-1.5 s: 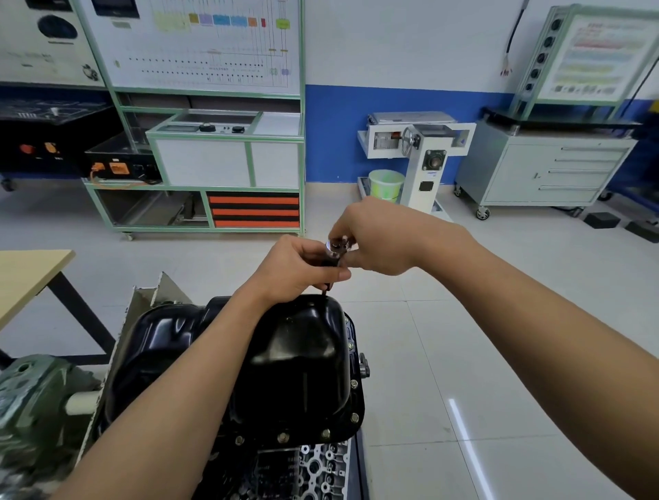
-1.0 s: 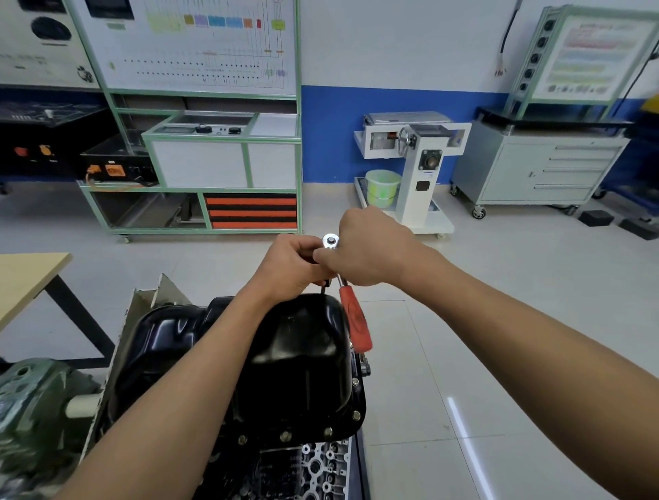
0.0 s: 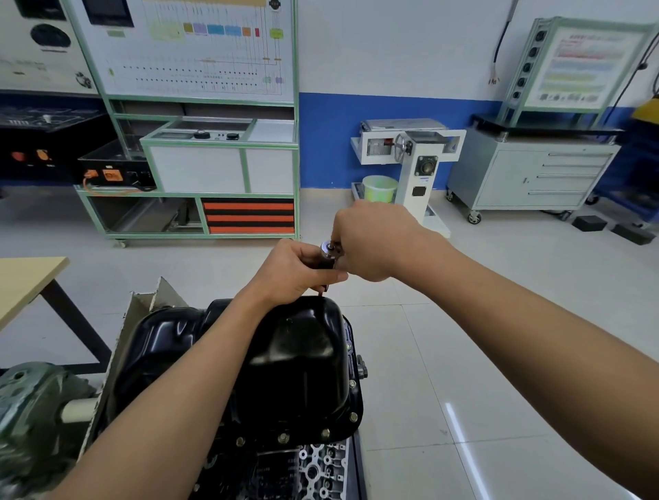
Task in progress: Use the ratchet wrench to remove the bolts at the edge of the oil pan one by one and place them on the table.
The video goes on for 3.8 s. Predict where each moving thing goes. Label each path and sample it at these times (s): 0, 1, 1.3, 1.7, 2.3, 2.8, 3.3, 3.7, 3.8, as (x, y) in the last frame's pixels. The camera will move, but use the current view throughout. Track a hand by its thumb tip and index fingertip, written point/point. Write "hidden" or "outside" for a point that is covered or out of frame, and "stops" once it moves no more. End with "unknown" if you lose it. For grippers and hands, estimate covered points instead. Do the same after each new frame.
red-handled ratchet wrench with socket extension: (329, 253) (335, 255) (334, 251) (330, 252) (339, 252) (352, 233) (296, 201) (85, 207) (62, 219)
left hand: (342, 280)/(345, 268) (338, 288)/(342, 273) (340, 282)/(345, 266) (338, 282)/(340, 269) (302, 301)/(322, 313) (310, 312)/(315, 318) (210, 257)/(225, 262) outside outside
right hand: (338, 252)/(347, 248) (349, 259)/(306, 259) (347, 258)/(358, 254) (332, 267)/(339, 264) (348, 240)/(328, 241) (369, 218)/(347, 217) (321, 217)/(309, 204) (130, 230)/(120, 211) (77, 237)/(73, 219)

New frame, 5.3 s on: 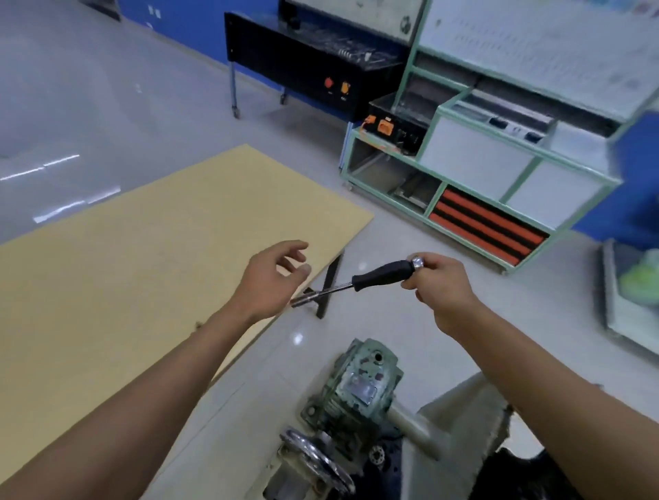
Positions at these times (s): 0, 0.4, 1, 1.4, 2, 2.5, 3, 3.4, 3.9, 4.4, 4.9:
red-handled ratchet wrench with socket extension: (386, 273) outside outside outside outside outside outside outside outside outside outside
left hand: (308, 267)/(310, 246) outside outside outside outside outside outside outside outside outside outside
right hand: (408, 286)/(402, 268) outside outside outside outside outside outside unknown

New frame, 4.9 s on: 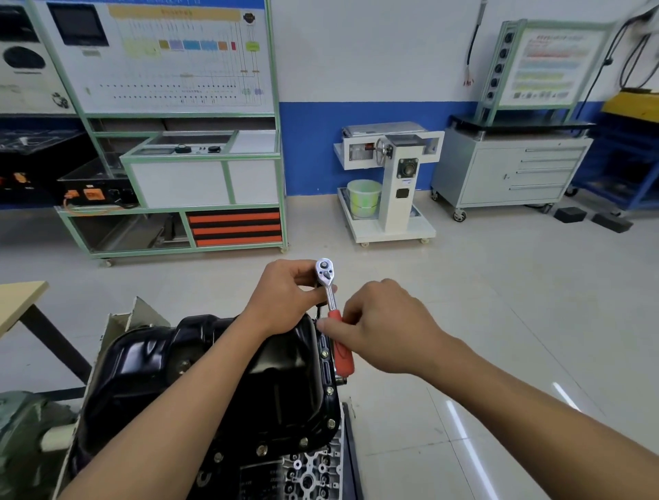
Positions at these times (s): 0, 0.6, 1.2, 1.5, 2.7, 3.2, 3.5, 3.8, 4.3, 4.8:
red-handled ratchet wrench with socket extension: (327, 280) (324, 272) (331, 270) (329, 283) (326, 265) (326, 277) (319, 273) (324, 273) (324, 278) (321, 281)
left hand: (329, 290)/(336, 282) (329, 294)/(335, 283) (333, 294)/(333, 283) (329, 297)/(326, 284) (327, 290)/(330, 275) (316, 299)/(322, 281) (330, 295)/(329, 283) (325, 299)/(327, 285) (330, 301)/(312, 287) (333, 303)/(335, 290)
right hand: (321, 319)/(364, 341) (368, 254)/(363, 262) (367, 269)/(377, 275) (320, 313)/(367, 331) (338, 268)/(329, 238) (317, 288)/(328, 285) (336, 280)/(297, 266) (343, 275)/(311, 286) (313, 279)/(338, 278) (340, 278)/(326, 281)

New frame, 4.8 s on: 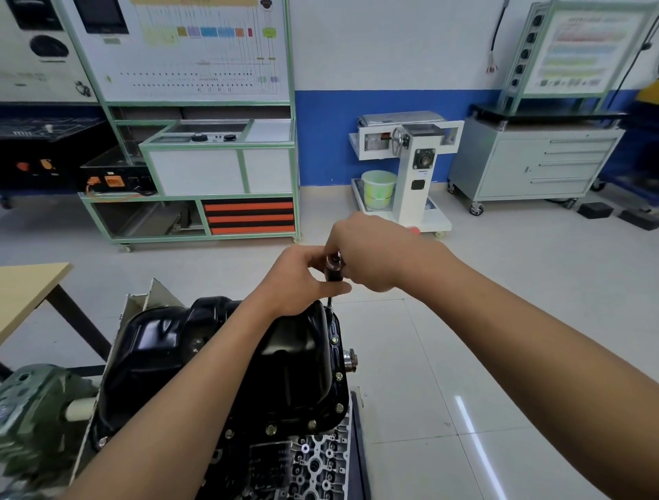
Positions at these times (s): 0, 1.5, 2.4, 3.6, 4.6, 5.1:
right hand: (352, 263)/(339, 266) (358, 258)/(317, 260) (332, 271)/(349, 269) (335, 269)/(353, 264) (322, 258)/(355, 272) (351, 268)/(316, 264)

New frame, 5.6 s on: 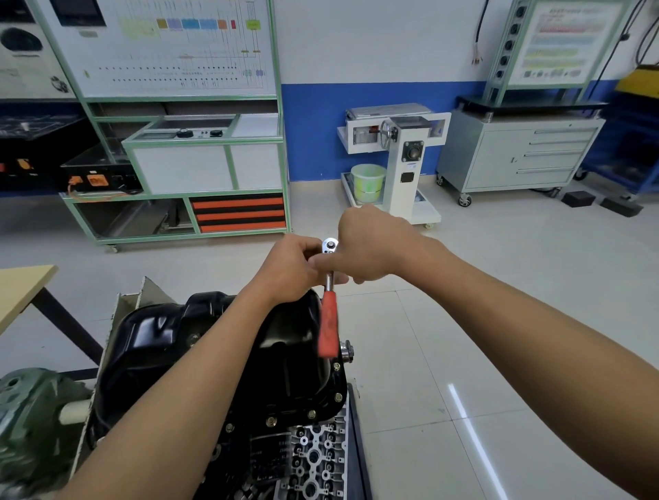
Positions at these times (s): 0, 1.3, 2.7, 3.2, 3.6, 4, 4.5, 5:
red-handled ratchet wrench with socket extension: (329, 258) (333, 250) (334, 246) (343, 246) (339, 245) (330, 247) (331, 241) (334, 249)
left hand: (343, 280)/(332, 270) (334, 273)/(338, 266) (335, 269)/(335, 256) (337, 280)/(342, 261) (335, 270)/(330, 258) (335, 271)/(340, 263) (334, 271)/(339, 256) (341, 270)/(334, 258)
right hand: (318, 258)/(351, 269) (324, 258)/(350, 270) (334, 284)/(356, 286) (373, 238)/(339, 224) (343, 278)/(363, 270) (379, 263)/(367, 255) (368, 235)/(353, 217) (347, 308)/(344, 281)

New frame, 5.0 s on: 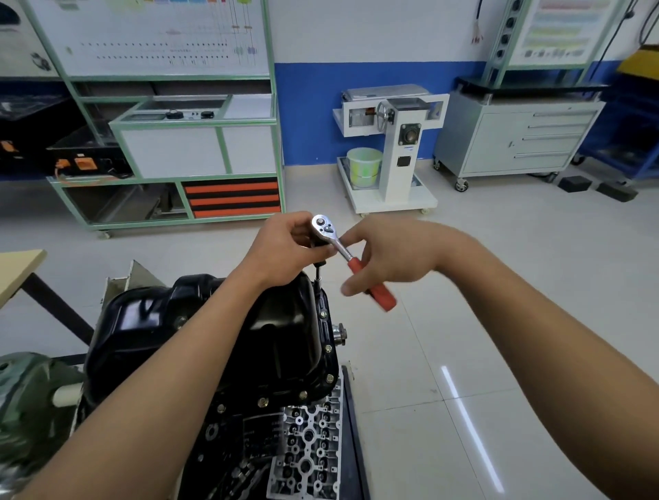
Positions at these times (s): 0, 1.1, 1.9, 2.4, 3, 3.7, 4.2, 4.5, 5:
red-handled ratchet wrench with socket extension: (324, 231) (329, 231) (330, 221) (337, 239) (350, 236) (384, 228) (396, 242) (400, 237) (253, 173)
left hand: (332, 252)/(325, 241) (333, 251)/(323, 243) (327, 250)/(330, 237) (333, 258)/(326, 245) (322, 289)/(321, 282) (310, 291)/(325, 288) (314, 293)/(317, 287) (320, 277)/(323, 273) (147, 233)/(156, 225)
right hand: (337, 290)/(335, 263) (330, 288)/(347, 283) (361, 221)/(342, 186) (323, 274)/(362, 288) (381, 223)/(365, 229) (413, 222)/(404, 231) (421, 239)/(416, 249) (423, 236)/(416, 242) (273, 189)/(266, 182)

